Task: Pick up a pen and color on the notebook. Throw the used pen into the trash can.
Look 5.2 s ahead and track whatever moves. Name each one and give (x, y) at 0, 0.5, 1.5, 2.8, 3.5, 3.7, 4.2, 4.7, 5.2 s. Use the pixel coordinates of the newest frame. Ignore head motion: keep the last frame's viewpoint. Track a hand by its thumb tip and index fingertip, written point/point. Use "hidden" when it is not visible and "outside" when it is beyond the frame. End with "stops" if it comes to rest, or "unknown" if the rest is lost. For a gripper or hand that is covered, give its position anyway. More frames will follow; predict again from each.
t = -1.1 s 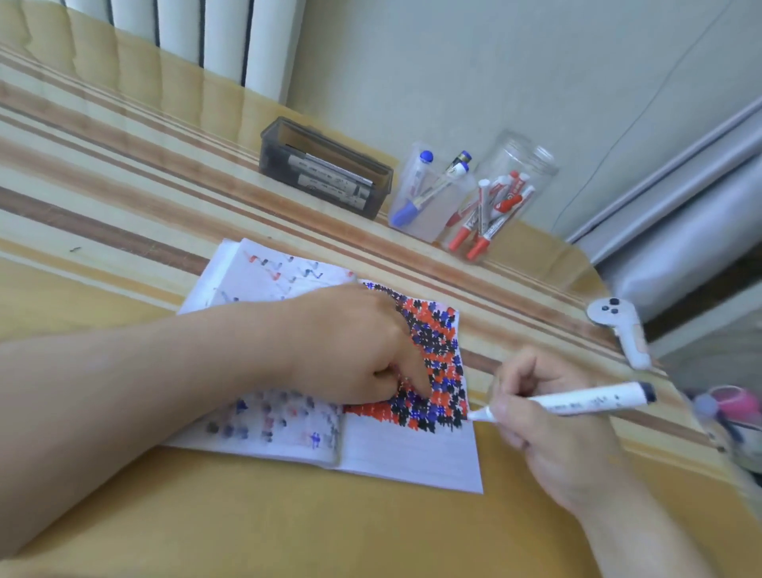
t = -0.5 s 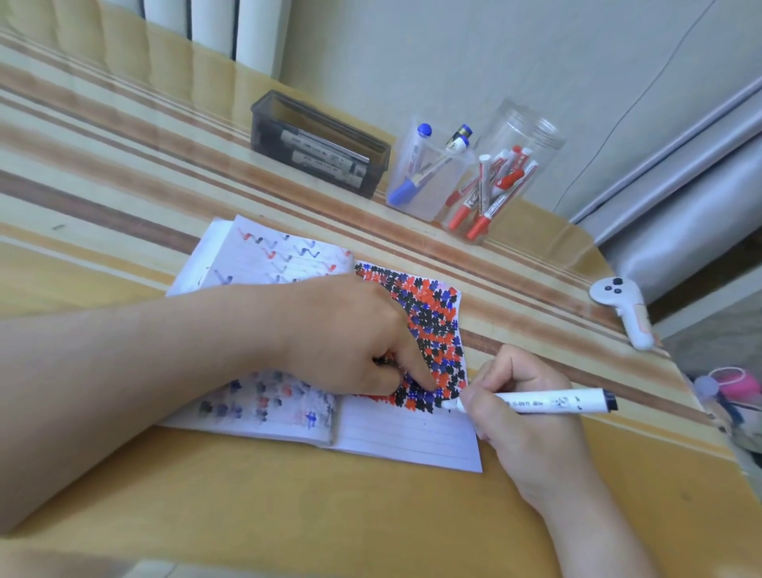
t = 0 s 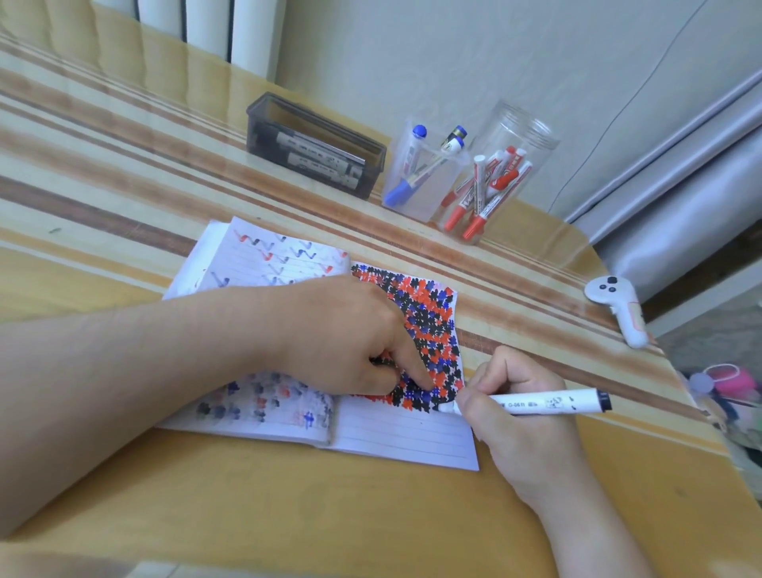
white marker with black end: (526, 403) (522, 402) (444, 266) (424, 268) (609, 562) outside outside hidden hidden
black marker cap: hidden hidden (352, 243) hidden hidden outside hidden hidden hidden
left hand: (408, 370)/(451, 378) (410, 371)/(452, 377) (363, 256)/(366, 249) (405, 218)/(370, 246) (589, 521)/(572, 525) outside outside outside (378, 312)/(373, 289)
right hand: (460, 394)/(486, 410) (461, 393)/(483, 406) (442, 267)/(420, 259) (403, 257)/(406, 261) (581, 549)/(583, 498) outside outside outside (497, 371)/(510, 312)

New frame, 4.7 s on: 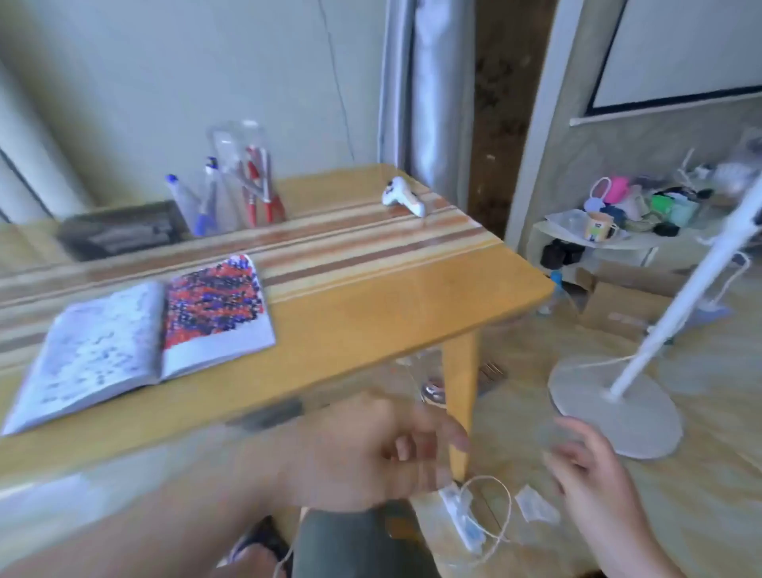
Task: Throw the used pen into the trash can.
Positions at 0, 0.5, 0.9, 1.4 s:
left hand: (451, 475)/(467, 449) (148, 292)/(159, 285) (133, 300)/(149, 283) (124, 300)/(136, 302)
right hand: (546, 460)/(546, 426) (228, 278)/(209, 244) (183, 289)/(200, 269) (193, 287)/(204, 274)

